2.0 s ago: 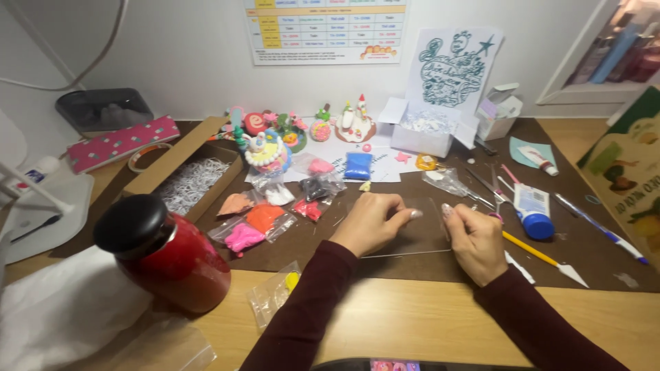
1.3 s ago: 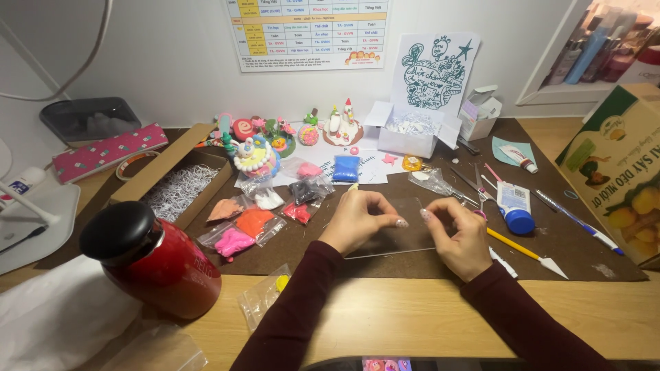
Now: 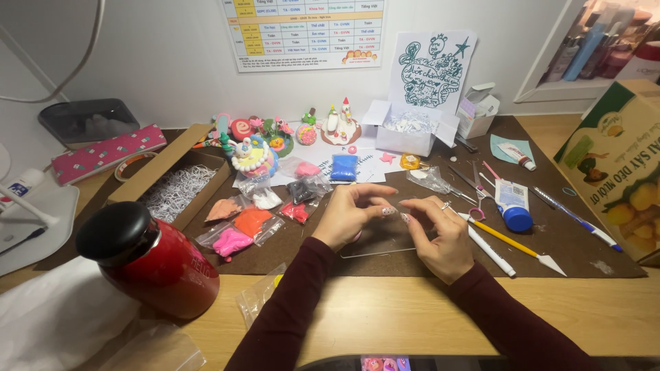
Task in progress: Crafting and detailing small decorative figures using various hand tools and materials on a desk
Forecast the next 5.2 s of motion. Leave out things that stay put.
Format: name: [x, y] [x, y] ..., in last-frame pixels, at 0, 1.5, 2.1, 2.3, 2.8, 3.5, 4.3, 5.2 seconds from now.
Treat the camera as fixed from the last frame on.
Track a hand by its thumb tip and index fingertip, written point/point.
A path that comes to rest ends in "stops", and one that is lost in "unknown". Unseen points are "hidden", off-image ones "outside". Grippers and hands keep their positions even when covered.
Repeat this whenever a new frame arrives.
right hand: [406, 215]/[401, 204] [401, 219]/[395, 216] [400, 220]/[398, 219] [400, 220]/[398, 220] [402, 220]/[397, 218] [403, 220]/[396, 212] [400, 223]/[399, 224] [403, 219]/[397, 218]

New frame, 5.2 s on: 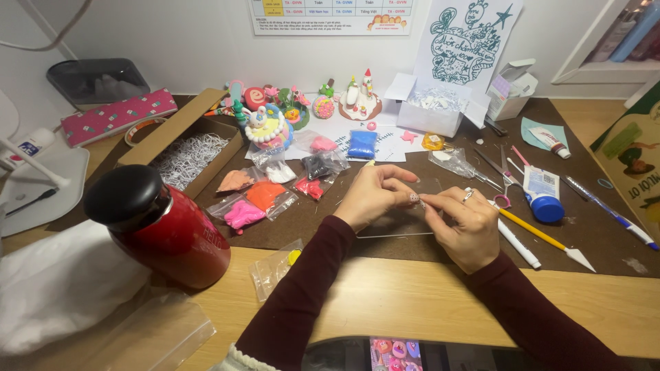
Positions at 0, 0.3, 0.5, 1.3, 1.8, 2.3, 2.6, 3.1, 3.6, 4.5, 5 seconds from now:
round pink clay figure with red mouth: hidden hidden [367, 212] [367, 212] [367, 212] [367, 212] [367, 212] [367, 212] [367, 209] [366, 187] [365, 183]
left hand: [414, 199]/[417, 182] [409, 197]/[413, 178] [400, 190]/[404, 171] [377, 179]/[381, 165] [376, 190]/[382, 181] [373, 187]/[377, 181] [373, 189]/[377, 185] [362, 176]/[369, 172] [370, 229]/[362, 202] [378, 200]/[372, 186] [376, 195]/[372, 184]
right hand: [426, 202]/[420, 200] [430, 201]/[424, 197] [427, 202]/[420, 193] [408, 209]/[410, 202] [417, 230]/[401, 216] [414, 238]/[400, 221] [413, 240]/[400, 223] [414, 239]/[399, 220] [419, 235]/[403, 218] [430, 232]/[413, 214] [429, 210]/[431, 215]

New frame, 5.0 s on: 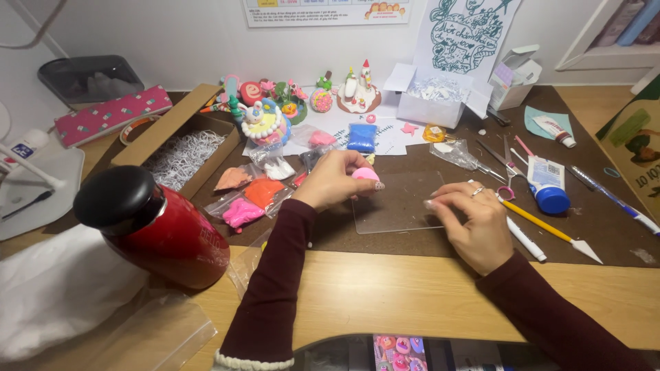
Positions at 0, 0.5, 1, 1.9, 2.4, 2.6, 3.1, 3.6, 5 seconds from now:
round pink clay figure with red mouth: [365, 177] [367, 176] [375, 179] [377, 191] [381, 188] [381, 188] [394, 194] [395, 194] [369, 186]
metal tweezers: [491, 154] [491, 154] [501, 154] [445, 185] [442, 186] [446, 186] [455, 173] [452, 173] [420, 236]
left hand: [376, 189]/[372, 179] [386, 180]/[377, 178] [388, 198]/[382, 171] [387, 210]/[397, 183] [389, 207]/[400, 172] [386, 208]/[393, 179] [401, 211]/[410, 188] [406, 208]/[414, 189] [384, 209]/[378, 181]
right hand: [431, 204]/[433, 209] [487, 171]/[495, 160] [524, 162]/[523, 148] [427, 192]/[428, 193] [423, 193]/[426, 195] [427, 194]/[428, 196] [432, 177]/[433, 177] [435, 176]/[436, 175] [410, 233]/[414, 231]

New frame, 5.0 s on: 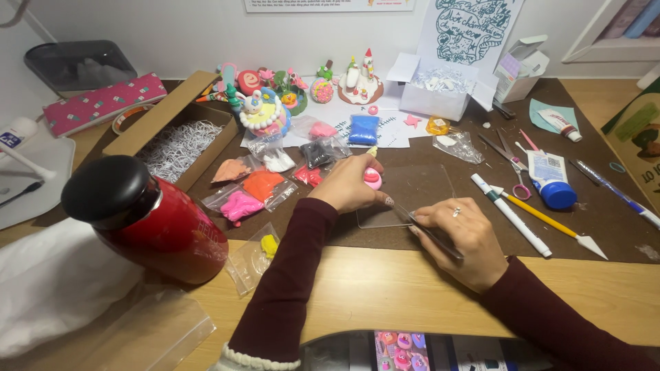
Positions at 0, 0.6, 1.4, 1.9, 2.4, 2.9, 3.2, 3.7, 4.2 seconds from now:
metal tweezers: [426, 231] [430, 242] [476, 216] stops
right hand: [414, 228]/[418, 226] [419, 233]/[422, 235] [481, 205]/[461, 199] [406, 223]/[392, 194] [391, 232]/[381, 209] [394, 228]/[383, 206] [395, 226]/[385, 207] [395, 224]/[386, 207] [420, 221]/[408, 200]

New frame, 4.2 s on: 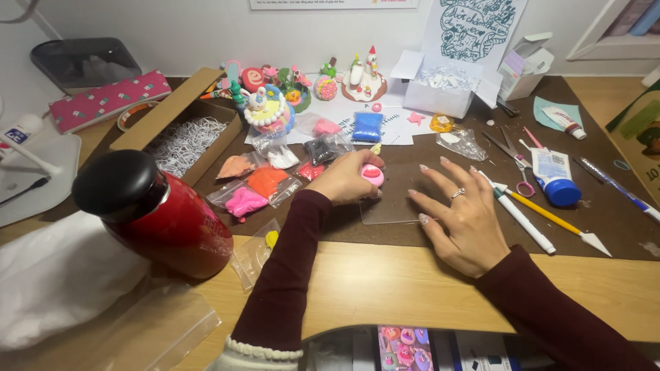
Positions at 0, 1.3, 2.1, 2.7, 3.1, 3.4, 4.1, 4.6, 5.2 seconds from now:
metal tweezers: [484, 214] [484, 214] [460, 238] [465, 143] [446, 192] [441, 195] [441, 195] [433, 195] [432, 195]
right hand: [423, 217]/[411, 196] [517, 202]/[508, 192] [483, 228]/[476, 222] [453, 188]/[442, 171] [417, 205]/[417, 199] [416, 207]/[416, 202] [416, 206]/[416, 201] [409, 206]/[410, 201] [407, 205]/[407, 198]

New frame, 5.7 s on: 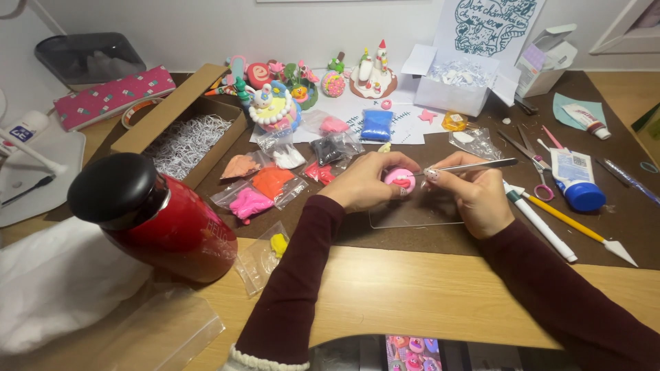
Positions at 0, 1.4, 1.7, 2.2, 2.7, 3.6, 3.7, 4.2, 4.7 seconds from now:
metal tweezers: [467, 168] [465, 170] [466, 170] [465, 169] [464, 170] [464, 171] [473, 169] [502, 168] [513, 214]
left hand: [408, 193]/[419, 172] [408, 195]/[417, 172] [409, 195]/[418, 172] [406, 196]/[417, 172] [408, 194]/[417, 172] [409, 195]/[417, 173] [406, 196]/[416, 171] [405, 191]/[415, 171] [401, 205]/[406, 184]
right hand: [430, 174]/[432, 169] [424, 176]/[427, 173] [424, 177]/[426, 173] [423, 176]/[426, 173] [423, 177]/[424, 174] [423, 178]/[426, 174] [431, 176]/[432, 172] [481, 199]/[494, 206] [510, 239]/[557, 248]

